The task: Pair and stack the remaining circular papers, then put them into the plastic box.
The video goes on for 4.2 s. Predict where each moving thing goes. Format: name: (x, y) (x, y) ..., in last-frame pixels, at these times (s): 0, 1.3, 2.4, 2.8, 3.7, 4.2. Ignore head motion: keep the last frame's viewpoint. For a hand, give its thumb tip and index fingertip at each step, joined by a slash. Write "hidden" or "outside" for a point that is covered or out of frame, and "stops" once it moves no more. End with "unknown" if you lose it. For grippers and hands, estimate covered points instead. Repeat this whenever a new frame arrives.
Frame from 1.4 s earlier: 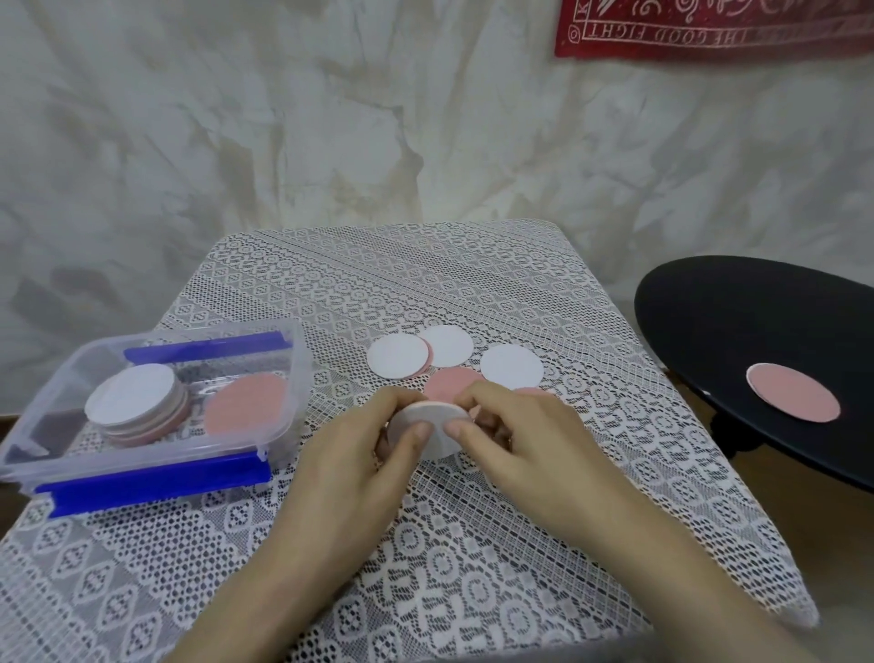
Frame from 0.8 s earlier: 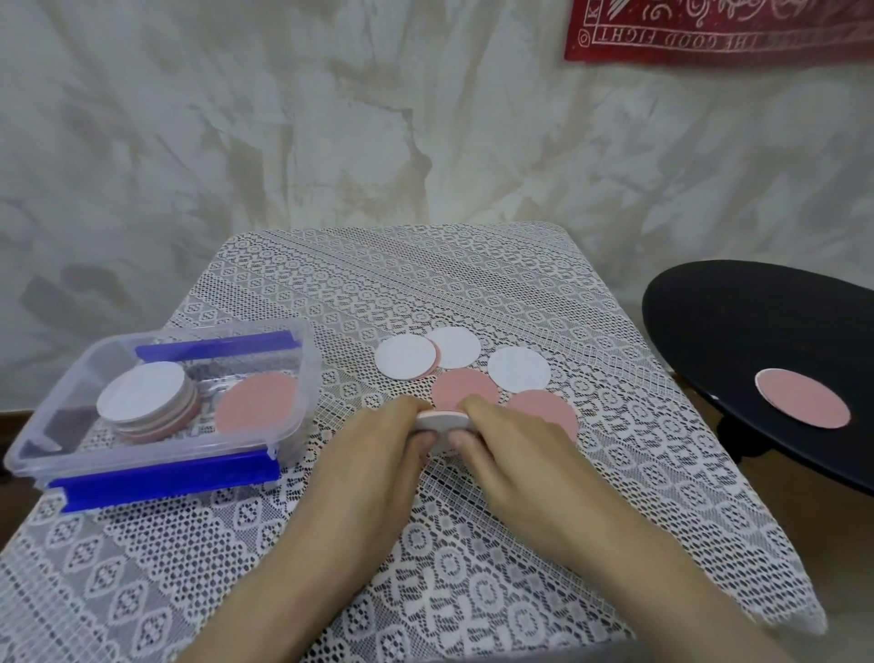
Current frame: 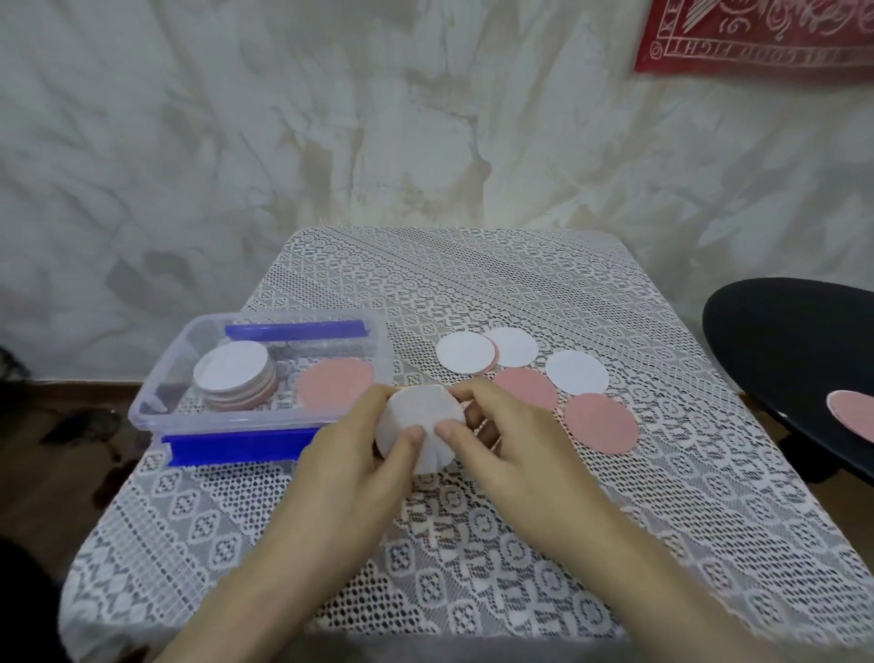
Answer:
white round paper stack: (421, 427) (223, 375) (216, 363) stops
pink round paper: (601, 422) (601, 422) (601, 422) (601, 422) (587, 421) (555, 431)
left hand: (422, 422)/(427, 411) (144, 366)/(146, 322) (170, 359)/(166, 336) (302, 349)/(294, 331) (524, 404)/(519, 401) (530, 425)/(516, 392)
right hand: (437, 425)/(430, 408) (227, 358)/(224, 359) (228, 349)/(249, 338) (340, 324)/(357, 305) (570, 426)/(580, 384) (557, 397)/(561, 395)

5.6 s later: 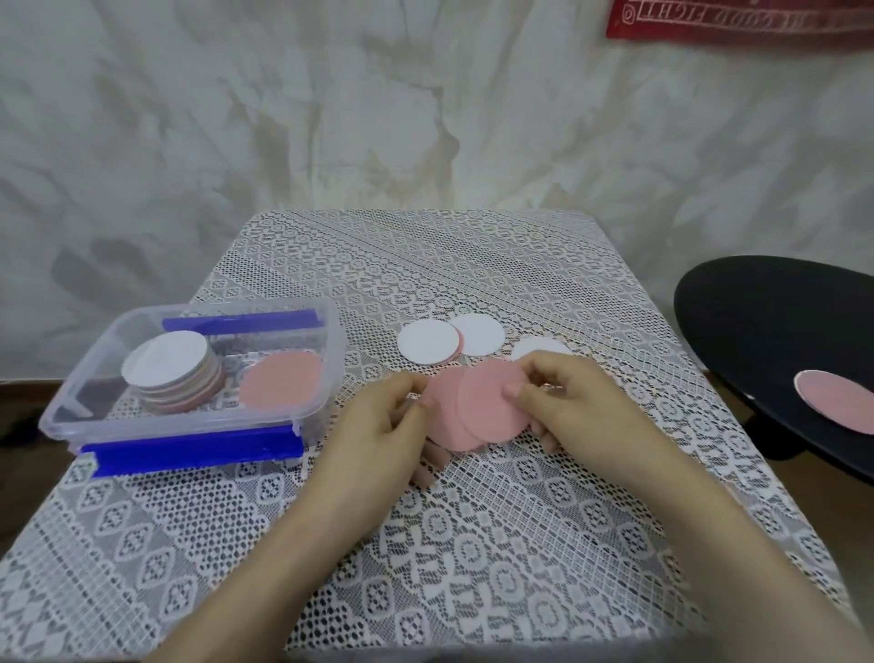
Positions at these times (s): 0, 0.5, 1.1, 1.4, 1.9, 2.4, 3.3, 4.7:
pink round paper: (493, 399) (454, 406) (441, 408) (442, 407) (466, 377) (460, 382) (463, 390) hidden
white round paper: (541, 350) (539, 356) (505, 392) (517, 402) (467, 417) (460, 408) (461, 405) (174, 366)
left hand: (424, 395)/(454, 396) (438, 395)/(455, 386) (428, 396)/(445, 384) (424, 395)/(444, 379) (469, 411)/(480, 387) (462, 402)/(470, 391) (459, 411)/(447, 429) (95, 377)/(75, 319)
right hand: (506, 386)/(500, 395) (521, 360)/(527, 344) (497, 406)/(504, 366) (519, 384)/(538, 389) (476, 408)/(478, 391) (471, 401)/(481, 413) (471, 416)/(484, 428) (193, 345)/(189, 334)

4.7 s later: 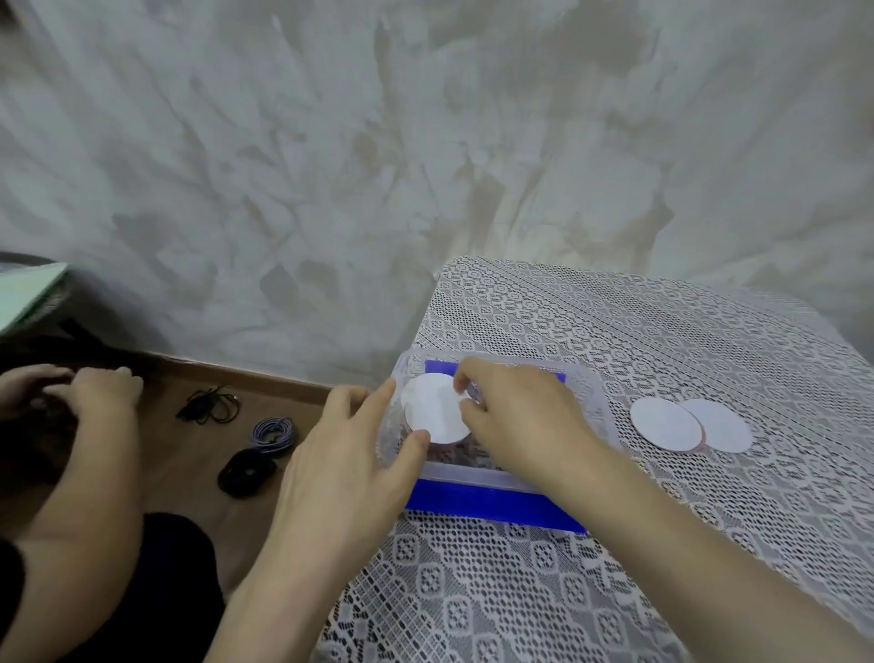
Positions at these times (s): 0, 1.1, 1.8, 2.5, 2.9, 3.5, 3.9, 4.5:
white round paper: (665, 424) (665, 424) (665, 424) (681, 419) (701, 471) (742, 479) (755, 501) (758, 508)
pink round paper: (702, 440) hidden hidden (702, 429) (704, 452) (708, 493) (711, 527) (776, 560)
white round paper: (720, 427) (720, 427) (720, 427) (741, 420) (789, 480) outside stops
left hand: (426, 419)/(394, 359) (418, 422)/(394, 370) (704, 417)/(683, 383) (704, 432)/(674, 400) (725, 487)/(696, 447) (737, 490)/(710, 419) (718, 487)/(723, 466) (742, 492)/(750, 480)
right hand: (467, 393)/(456, 380) (581, 412)/(574, 386) (722, 422)/(706, 393) (733, 425)/(719, 408) (730, 474)/(720, 422) (770, 476)/(761, 453) (764, 491)/(768, 500) (764, 488)/(755, 496)

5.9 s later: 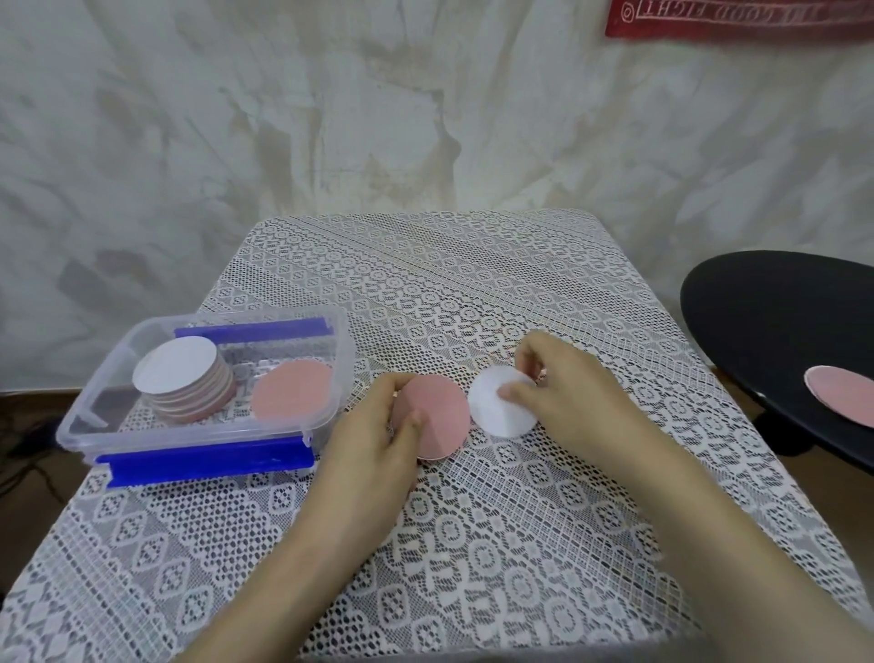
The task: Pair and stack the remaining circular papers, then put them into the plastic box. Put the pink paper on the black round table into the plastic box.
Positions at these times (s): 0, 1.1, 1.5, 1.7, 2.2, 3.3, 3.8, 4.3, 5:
white round paper: (504, 402) (453, 429) (391, 434) (298, 426) (164, 377) (151, 360) (260, 363) stops
pink round paper: (432, 417) (452, 410) (384, 397) hidden hidden hidden hidden hidden hidden
clear plastic box with blue latches: (213, 391) (213, 391) (213, 391) (213, 391) (213, 391) (243, 394) (250, 387) (341, 388) (349, 389)
left hand: (420, 407)/(435, 386) (437, 431)/(446, 434) (392, 435)/(389, 430) (298, 426)/(299, 399) (71, 385)/(84, 370) (84, 391)/(93, 351) (152, 376)/(122, 328) (251, 389)/(221, 342) (587, 344)/(545, 284)
right hand: (500, 385)/(516, 379) (467, 433)/(474, 449) (411, 438)/(422, 459) (339, 420)/(327, 400) (209, 361)/(200, 351) (174, 375)/(190, 332) (289, 368)/(315, 321) (405, 364)/(418, 329) (611, 366)/(628, 311)

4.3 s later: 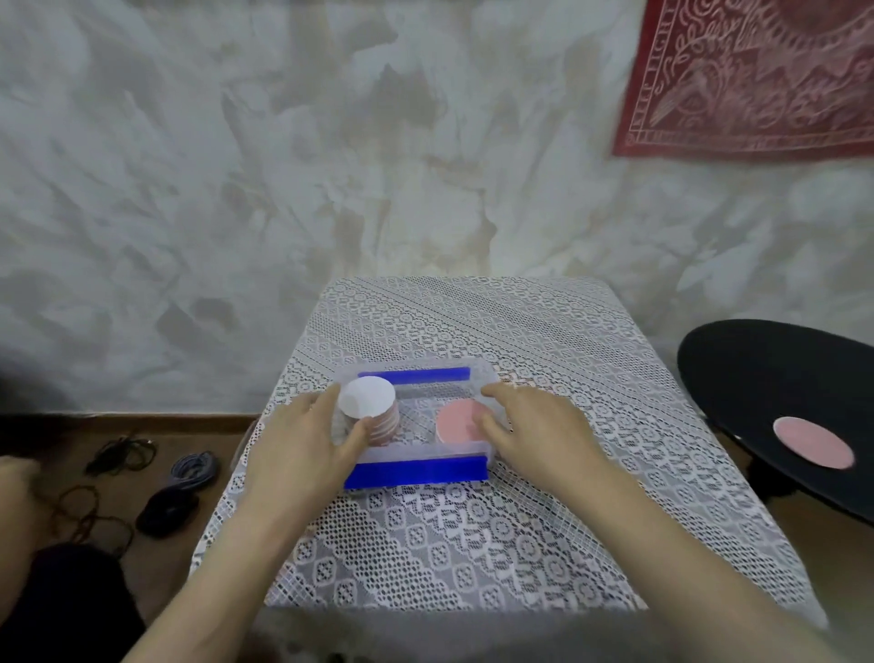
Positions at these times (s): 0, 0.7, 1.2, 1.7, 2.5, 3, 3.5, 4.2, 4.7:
pink round paper with white rim: (814, 442) (814, 442) (806, 438) (813, 453) (515, 508) (459, 524) (397, 435) (365, 402) (365, 396)
left hand: (366, 417)/(339, 382) (604, 395)/(573, 350) (810, 425)/(774, 392) (806, 452)/(789, 437) (499, 504)/(508, 495) (447, 527)/(457, 529) (372, 437)/(361, 404) (346, 416)/(327, 383) (353, 417)/(330, 384)
right hand: (475, 403)/(479, 378) (621, 411)/(633, 371) (840, 466)/(832, 433) (812, 449)/(807, 426) (527, 498)/(521, 492) (472, 522)/(473, 532) (415, 424)/(409, 412) (352, 422)/(377, 390) (372, 401)/(382, 371)

